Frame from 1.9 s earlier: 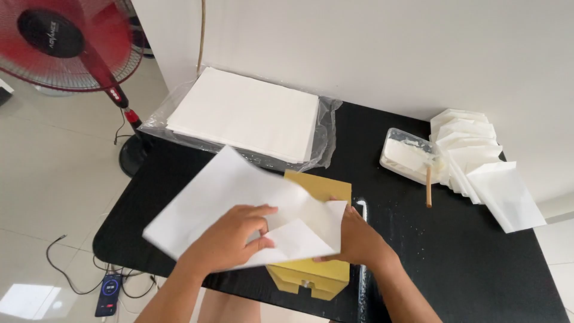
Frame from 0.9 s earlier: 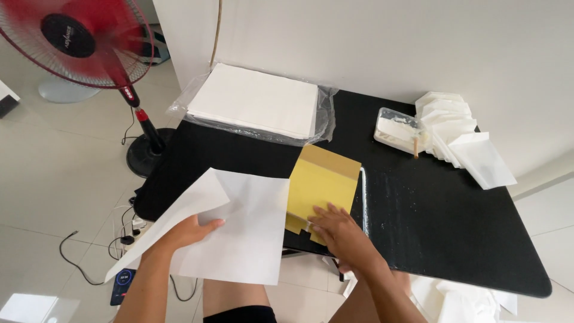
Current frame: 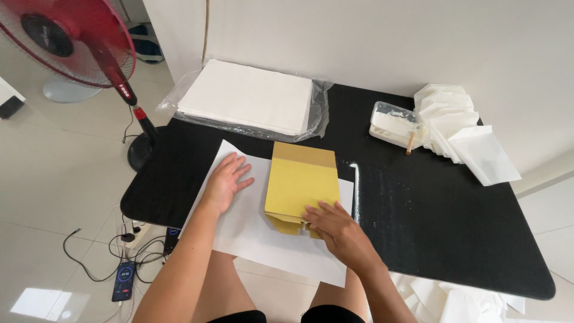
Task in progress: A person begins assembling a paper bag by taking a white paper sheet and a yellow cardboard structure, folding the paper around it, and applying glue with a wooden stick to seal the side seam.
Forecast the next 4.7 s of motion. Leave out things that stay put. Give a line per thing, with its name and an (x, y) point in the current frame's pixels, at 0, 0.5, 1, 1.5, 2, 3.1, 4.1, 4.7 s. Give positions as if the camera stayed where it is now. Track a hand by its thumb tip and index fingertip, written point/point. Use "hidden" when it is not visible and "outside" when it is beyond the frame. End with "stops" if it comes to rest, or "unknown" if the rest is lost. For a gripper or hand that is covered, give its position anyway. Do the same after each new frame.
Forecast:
white paper sheet: (263, 215) (259, 212) (272, 217) (276, 217) (279, 214) (281, 212) (286, 206) (286, 206)
yellow cardboard template: (302, 187) (303, 185) (306, 189) (309, 191) (312, 194) (311, 190) (309, 193) (299, 185)
left hand: (237, 159)/(234, 154) (267, 222)/(258, 182) (258, 220)/(263, 165) (260, 214)/(276, 161) (267, 212)/(280, 163) (268, 208)/(279, 163) (266, 227)/(276, 159) (265, 220)/(273, 158)
right hand: (315, 228)/(304, 214) (316, 229)/(301, 217) (313, 232)/(307, 232) (308, 228)/(303, 219) (304, 229)/(313, 180) (305, 233)/(309, 180) (309, 239)/(285, 206) (332, 170)/(300, 151)

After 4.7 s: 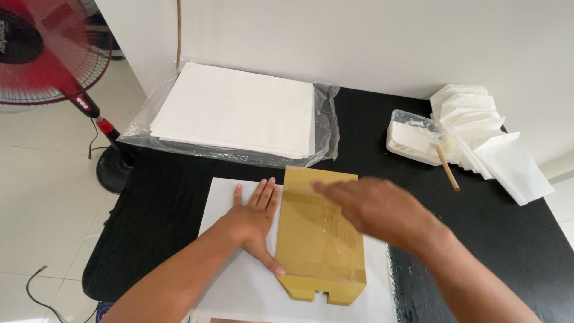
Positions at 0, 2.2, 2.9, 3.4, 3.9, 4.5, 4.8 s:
white paper sheet: (283, 251) (283, 251) (283, 251) (283, 251) (323, 236) (329, 231) (328, 232)
yellow cardboard template: (321, 233) (369, 201) (369, 201) (369, 201) (366, 193) stops
left hand: (280, 279)/(279, 187) (305, 292)/(301, 183) (312, 261)/(317, 189) (316, 266)/(302, 214) (330, 272)/(314, 217) (336, 268)/(321, 214) (339, 278)/(311, 236)

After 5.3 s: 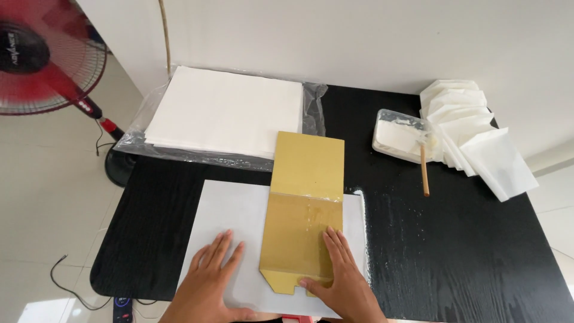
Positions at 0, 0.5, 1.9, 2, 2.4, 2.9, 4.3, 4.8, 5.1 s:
white paper sheet: (274, 247) (278, 242) (279, 236) stops
yellow cardboard template: (305, 211) (306, 208) (308, 201) (308, 200) (309, 198) (309, 199) (309, 195) stops
left hand: (256, 316)/(243, 245) (238, 317)/(225, 234) (288, 299)/(263, 218) (287, 299)/(263, 217) (288, 298)/(263, 218) (290, 297)/(264, 217) (287, 292)/(266, 216) (287, 289)/(265, 215) (287, 275)/(265, 215)
right hand: (300, 280)/(323, 233) (303, 277)/(327, 230) (303, 276)/(321, 227) (302, 275)/(321, 225) (305, 270)/(324, 224) (306, 281)/(325, 231) (319, 265)/(317, 251) (310, 272)/(316, 253) (307, 272)/(314, 250)

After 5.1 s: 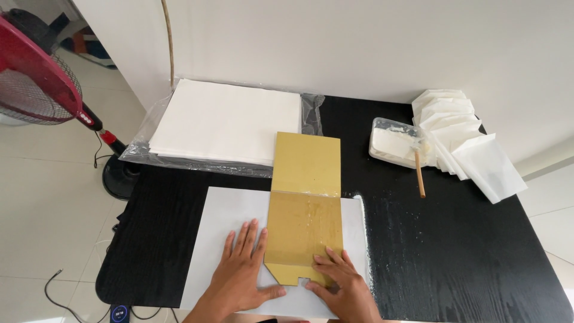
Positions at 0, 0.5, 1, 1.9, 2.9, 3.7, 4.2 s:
white paper sheet: (276, 250) (276, 250) (276, 250) (279, 252) (306, 253) (308, 261) (310, 259)
left hand: (287, 291)/(264, 230) (286, 285)/(264, 229) (289, 286)/(265, 230) (209, 261)/(195, 231) (309, 236)/(284, 206) (304, 287)/(290, 241) (299, 270)/(295, 218)
right hand: (308, 287)/(314, 264) (309, 235)/(320, 215) (285, 185)/(312, 163) (282, 182)/(311, 162) (294, 195)/(311, 162) (289, 193)/(312, 166) (291, 194)/(315, 166)

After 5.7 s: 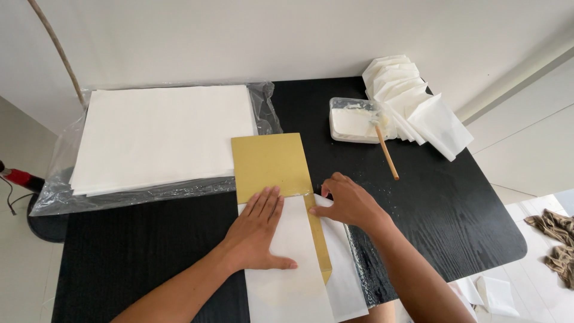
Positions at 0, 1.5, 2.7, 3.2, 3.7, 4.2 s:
white paper sheet: (296, 262) (278, 262) (271, 250) (270, 249) (269, 245) (270, 241)
left hand: (297, 266)/(283, 197) (292, 251)/(284, 198) (282, 237)/(285, 208) stops
right hand: (311, 212)/(324, 200) (293, 237)/(302, 249) (308, 254)/(298, 230) (319, 295)/(310, 260) (303, 248)/(297, 224) (292, 225)/(291, 196)

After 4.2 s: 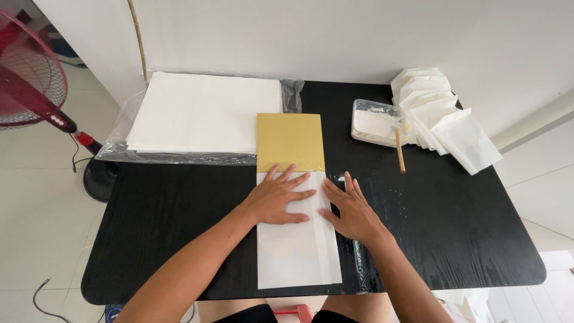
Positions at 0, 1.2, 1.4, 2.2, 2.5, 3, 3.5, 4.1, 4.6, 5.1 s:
white paper sheet: (296, 229) (305, 238) stops
wooden glue stick: (400, 149) (400, 149) (400, 149) (464, 90) (478, 90) (462, 90) (480, 83) (439, 122) (431, 123) (425, 127)
left hand: (311, 220)/(314, 194) (310, 227)/(318, 196) (310, 231)/(326, 197) (317, 230)/(334, 194) (323, 229)/(340, 194) (325, 229)/(343, 197) (323, 228)/(341, 197) (327, 233)/(339, 198) (330, 230)/(343, 194) (331, 230)/(344, 195)
right hand: (320, 213)/(322, 188) (346, 239)/(371, 211) (389, 201)/(409, 182) (453, 96)/(447, 98) (470, 92)/(459, 98) (454, 93)/(447, 95) (473, 82)/(465, 86) (443, 121)/(430, 127) (424, 122)/(411, 131) (414, 131)/(402, 135)

